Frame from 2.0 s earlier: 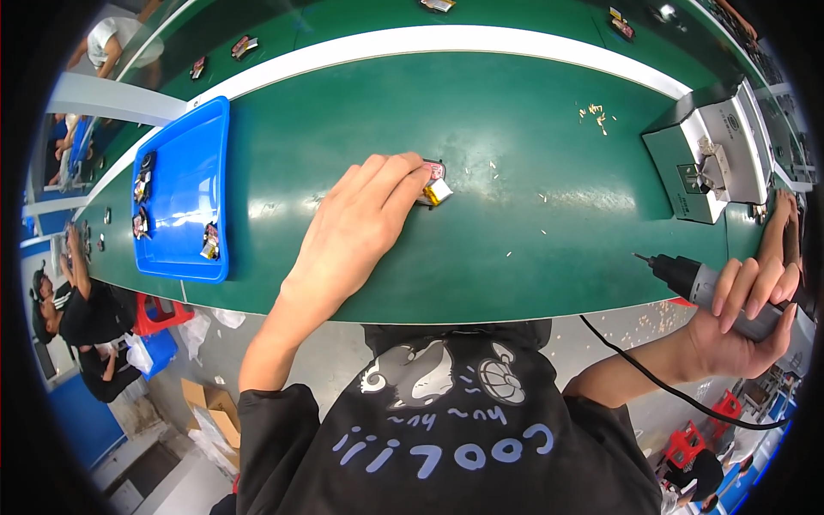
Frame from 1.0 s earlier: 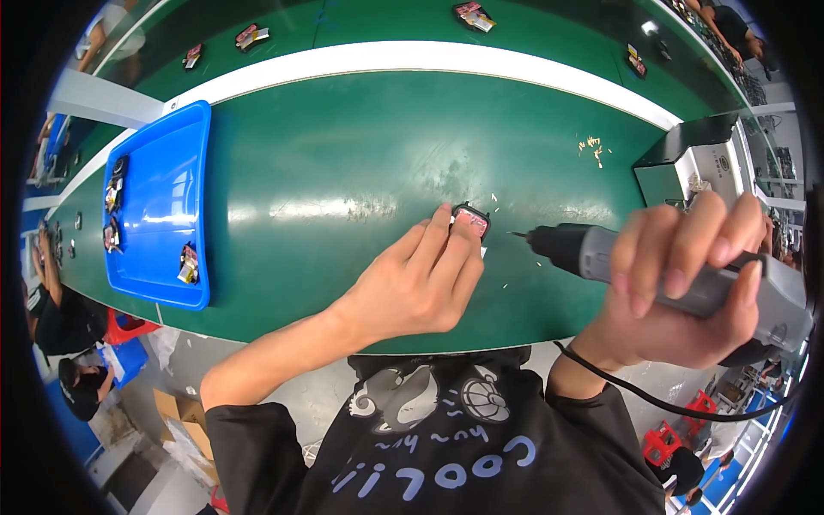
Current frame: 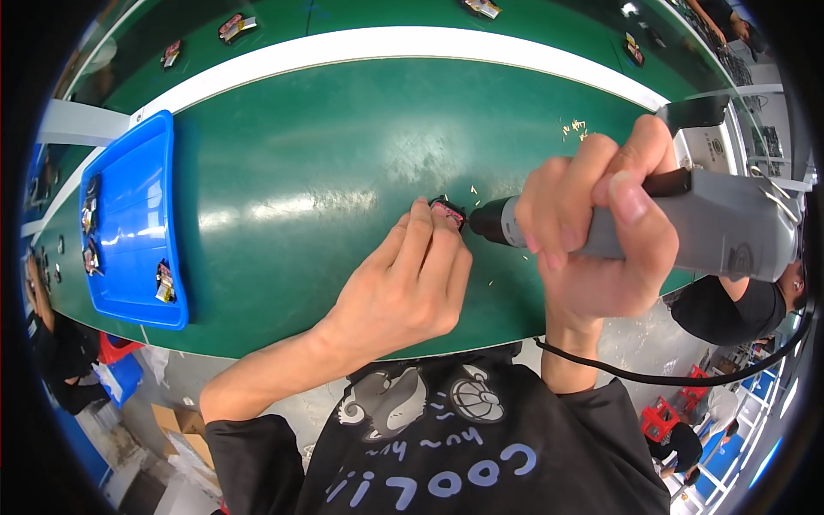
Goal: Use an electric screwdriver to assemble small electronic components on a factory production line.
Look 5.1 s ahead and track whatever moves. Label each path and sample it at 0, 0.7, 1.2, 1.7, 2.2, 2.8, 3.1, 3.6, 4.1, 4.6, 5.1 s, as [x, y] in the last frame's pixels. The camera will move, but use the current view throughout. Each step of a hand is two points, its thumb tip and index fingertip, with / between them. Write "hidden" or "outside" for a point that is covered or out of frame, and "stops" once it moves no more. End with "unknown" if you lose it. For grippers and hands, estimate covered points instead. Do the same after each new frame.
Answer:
grey electric screwdriver: [644, 225] [697, 332] [681, 315] [650, 353] [612, 391] [567, 388] [630, 413] [685, 403] [790, 267] [767, 219] [756, 207]
small black and pink electronic module: [447, 215] [465, 230] [484, 241] [478, 245] [537, 260] [529, 88] [520, 1] outside stops
small black and pink electronic module: [482, 6] [482, 6] [482, 6] [482, 6] [482, 6] [482, 6] [482, 6] [524, 12] [338, 183] [299, 210] [373, 223]
left hand: [428, 249]/[443, 225] [416, 250]/[429, 229] [408, 260]/[436, 236] [392, 262]/[422, 241] [417, 214]/[458, 185] [416, 37]/[440, 15] outside [528, 19]/[544, 15] [331, 200]/[373, 170] [285, 234]/[306, 219] [361, 263]/[379, 243]
right hand: [637, 186]/[617, 187] [737, 363]/[730, 344] [716, 331]/[708, 318] unknown

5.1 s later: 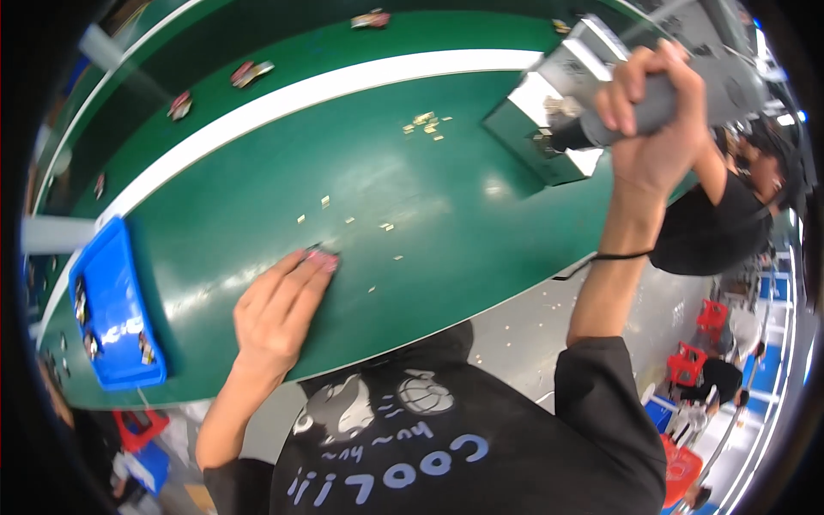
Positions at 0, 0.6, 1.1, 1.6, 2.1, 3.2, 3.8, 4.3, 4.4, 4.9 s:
grey electric screwdriver: [650, 106] [660, 102] [600, 154] [416, 242] [382, 253] [694, 134] [653, 85] [663, 99] [665, 100] [530, 193]
small black and pink electronic module: [251, 73] [251, 73] [251, 73] hidden hidden [342, 42] [243, 266] [308, 269] stops
left hand: [312, 294]/[319, 272] [316, 297]/[322, 271] [328, 285]/[329, 284] [322, 280]/[320, 289] [326, 289]/[326, 286] [341, 54]/[334, 38] [243, 293]/[249, 261] [293, 299]/[303, 271] [296, 295]/[306, 269] [324, 284]/[327, 275]
right hand: [674, 59]/[650, 68] [682, 57]/[662, 64] [678, 95]/[638, 105] [475, 175]/[412, 193] [375, 211]/[372, 216] [711, 101]/[695, 105] [650, 45]/[645, 67] [660, 51]/[655, 70] [661, 52]/[654, 70] [594, 134]/[555, 142]

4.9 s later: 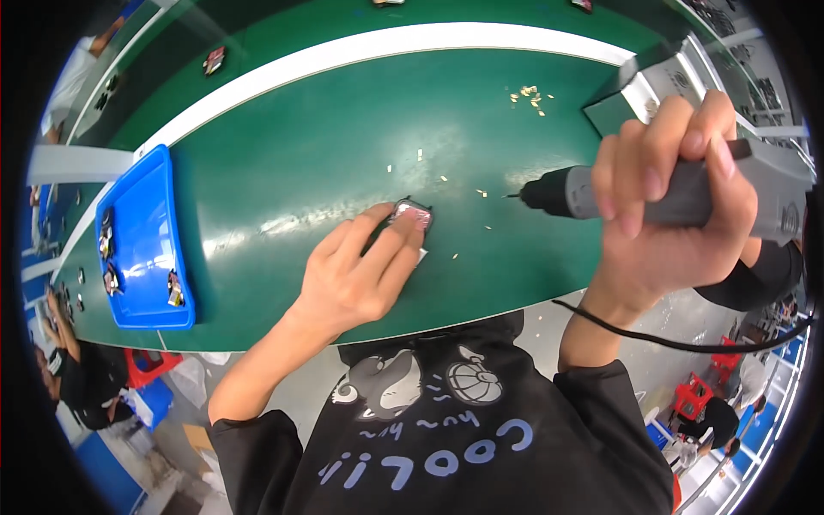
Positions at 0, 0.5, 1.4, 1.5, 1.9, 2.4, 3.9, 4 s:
grey electric screwdriver: [669, 192] [553, 190] [560, 230] [570, 239] [759, 240] [764, 147] [558, 215] [556, 214]
small black and pink electronic module: [411, 218] [408, 219] [407, 220] [406, 220] [516, 95] [599, 11] stops
small black and pink electronic module: [389, 1] [389, 1] [389, 1] [389, 1] [389, 1] [433, 65] [401, 228] [401, 228]
left hand: [397, 241]/[404, 232] [398, 233]/[393, 244] [392, 240]/[394, 247] [393, 238]/[396, 240] [455, 3]/outside [384, 89]/[405, 69] [402, 252]/[397, 249] [403, 252]/[398, 248]
right hand: [731, 156]/[700, 152] [570, 139]/[537, 143] [472, 215]/[516, 200] [495, 230]/[534, 207] [786, 235]/[776, 221] [784, 124]/[766, 120] [580, 166]/[548, 165] [576, 166]/[546, 165]

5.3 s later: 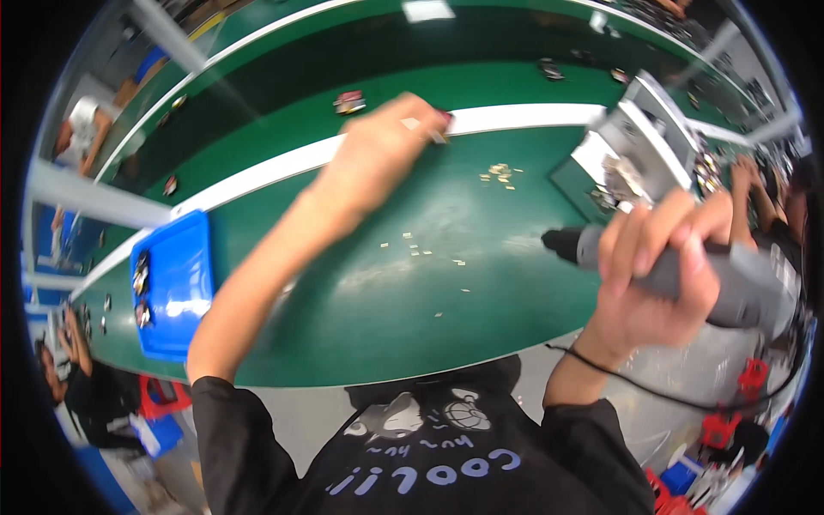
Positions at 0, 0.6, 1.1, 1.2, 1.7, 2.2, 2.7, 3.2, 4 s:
grey electric screwdriver: [669, 268] [718, 170] [647, 207] [599, 246] [504, 289] [488, 282] [491, 280] [481, 287] [481, 296]
small black and pink electronic module: [439, 125] [485, 105] stops
small black and pink electronic module: [349, 102] [367, 152] [400, 285] [416, 290] [401, 296] stops
left hand: [418, 138]/[445, 122] [365, 164]/[372, 136] [396, 319]/[404, 291] [414, 318]/[423, 293] [410, 318]/[414, 302] [413, 315]/[412, 308] [412, 320]/[412, 306] [413, 324]/[415, 304] [412, 332]/[417, 306]
right hand: [697, 247]/[690, 235] [717, 128]/[709, 146] [661, 160]/[648, 176] [631, 199]/[609, 209] [510, 251]/[497, 253] [494, 251]/[479, 246] [494, 248]/[480, 247] [480, 257]/[474, 255] [437, 280]/[464, 272]

